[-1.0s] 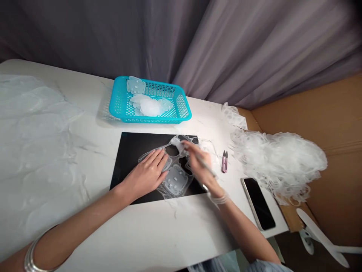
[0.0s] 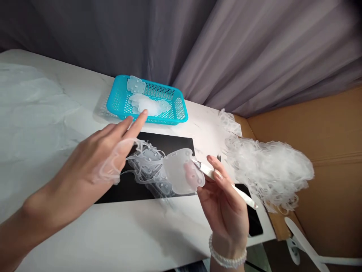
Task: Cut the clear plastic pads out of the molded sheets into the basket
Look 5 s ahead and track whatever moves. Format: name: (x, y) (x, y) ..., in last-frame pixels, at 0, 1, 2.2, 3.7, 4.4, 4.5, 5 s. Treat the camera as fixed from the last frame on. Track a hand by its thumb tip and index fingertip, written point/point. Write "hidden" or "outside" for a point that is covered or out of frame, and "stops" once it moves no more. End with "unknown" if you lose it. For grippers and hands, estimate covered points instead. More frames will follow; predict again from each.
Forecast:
white craft knife: (225, 184) (235, 191) (226, 182) (234, 197) (182, 229) (180, 229) (174, 234)
partly cut clear molded sheet: (141, 166) (153, 180) (153, 180) (169, 165) (166, 164) stops
clear plastic pad: (183, 171) (185, 169) (177, 163) hidden hidden hidden hidden
left hand: (126, 142)/(149, 117) (175, 170)/(183, 169) (155, 138)/(176, 149) (187, 130)/(194, 123) (151, 204)/(157, 189) (152, 205)/(156, 190) (149, 205)/(154, 190)
right hand: (216, 171)/(212, 159) (236, 172)/(223, 159) (195, 159)/(213, 172) (224, 171)/(217, 174) (167, 204)/(158, 195) (166, 202)/(157, 195) (162, 201)/(153, 196)

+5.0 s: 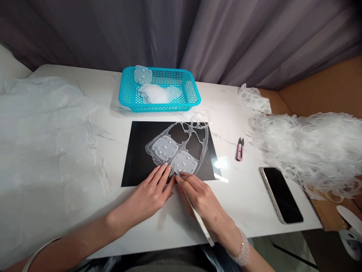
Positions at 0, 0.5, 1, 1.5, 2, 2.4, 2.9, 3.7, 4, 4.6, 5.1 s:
white craft knife: (196, 215) (198, 220) (195, 212) (327, 167) (245, 214) (244, 190) (237, 186) (258, 188) (254, 187) (225, 178) (195, 160)
partly cut clear molded sheet: (179, 149) (179, 149) (179, 147) (182, 152) (179, 152) (179, 152) (179, 152) (179, 152) (179, 152) (189, 159) (181, 158)
clear plastic pad: (184, 162) (184, 162) (183, 163) (271, 147) (178, 166) (175, 168) (191, 152) (178, 163) (178, 164) hidden hidden
left hand: (169, 189)/(173, 176) (166, 189)/(175, 176) (165, 191)/(173, 184) (166, 178)/(174, 169) (174, 144)/(193, 150) (161, 143)/(188, 149) (158, 144)/(176, 147) (161, 147)/(181, 151) (164, 149)/(182, 151) (163, 122)/(170, 104) (166, 169)/(170, 157)
right hand: (181, 185)/(172, 180) (184, 189)/(176, 183) (179, 188)/(169, 174) (296, 141)/(302, 137) (224, 187)/(197, 164) (210, 159)/(221, 173) (203, 159)/(225, 172) (236, 155)/(232, 172) (233, 155)/(230, 172) (207, 157)/(216, 167) (189, 147)/(190, 156)

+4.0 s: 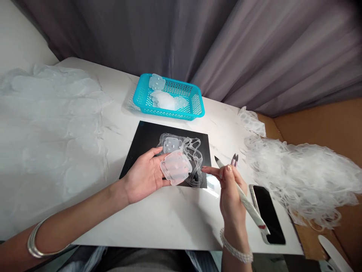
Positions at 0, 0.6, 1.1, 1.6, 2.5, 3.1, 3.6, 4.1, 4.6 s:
white craft knife: (242, 196) (218, 185) (192, 166) (224, 224) (202, 167) (190, 170) (191, 171) (202, 161) (255, 150)
partly cut clear molded sheet: (184, 152) (190, 159) (181, 160) (189, 161) (181, 158) (178, 157) (178, 159) (179, 160) (181, 162)
clear plastic pad: (171, 144) (171, 144) (171, 144) (171, 144) (171, 144) (171, 144) (171, 144) (171, 136) (211, 135)
left hand: (167, 150)/(182, 155) (170, 126)/(178, 112) (164, 169)/(169, 160) (174, 157)/(174, 144) (173, 169)/(175, 153) (172, 168)/(173, 155) (172, 168)/(175, 157) (171, 169)/(176, 155) (172, 161)/(178, 155)
right hand: (227, 165)/(223, 181) (204, 164)/(211, 174) (189, 153)/(188, 161) (210, 210)/(206, 210) (184, 159)/(179, 154) (179, 157)/(171, 153) (179, 157)/(171, 152) (185, 149)/(176, 143) (236, 139)/(235, 134)

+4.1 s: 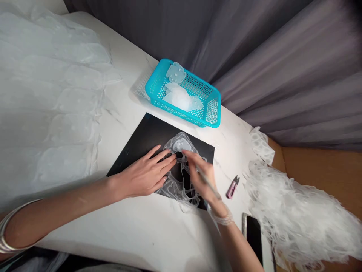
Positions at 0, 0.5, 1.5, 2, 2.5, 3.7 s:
white craft knife: (206, 180) (271, 187) (214, 198) (214, 192) (239, 240) (195, 232)
partly cut clear molded sheet: (181, 172) (184, 177) (185, 195) stops
clear plastic pad: (182, 146) (226, 156) (165, 179) (168, 183) (168, 193) (174, 175)
left hand: (168, 177)/(177, 163) (172, 170)/(180, 165) (180, 177)/(177, 172) (185, 184)/(179, 169) (180, 180)/(180, 169) (165, 145)/(183, 154)
right hand: (189, 159)/(181, 150) (250, 167)/(251, 160) (185, 175)/(204, 186) (198, 167)/(210, 180) (192, 188)/(223, 219) (183, 194)/(192, 224)

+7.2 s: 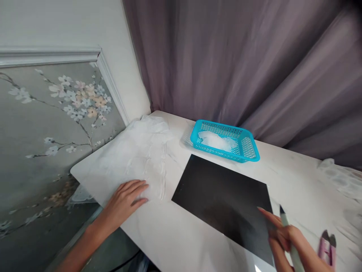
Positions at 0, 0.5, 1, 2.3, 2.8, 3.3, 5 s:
white craft knife: hidden (256, 237) (206, 221) (168, 225) hidden hidden hidden
uncut clear molded sheet: (144, 170) (142, 157) (148, 166) (147, 164) (145, 166) (144, 169) outside
left hand: (143, 196)/(148, 185) (134, 167)/(137, 169) (142, 174)/(139, 181) (145, 173)/(144, 175) unknown

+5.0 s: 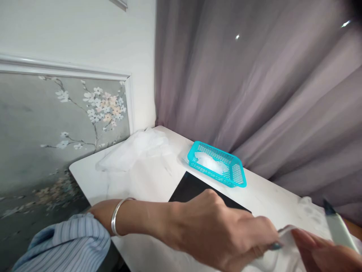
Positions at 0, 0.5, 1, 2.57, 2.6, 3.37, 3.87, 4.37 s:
white craft knife: hidden hidden outside (187, 200) (190, 204) (261, 249) (280, 243) (251, 241)
uncut clear molded sheet: (280, 253) (246, 251) (231, 250) (209, 226) (210, 226) (201, 224) (204, 218) (197, 221)

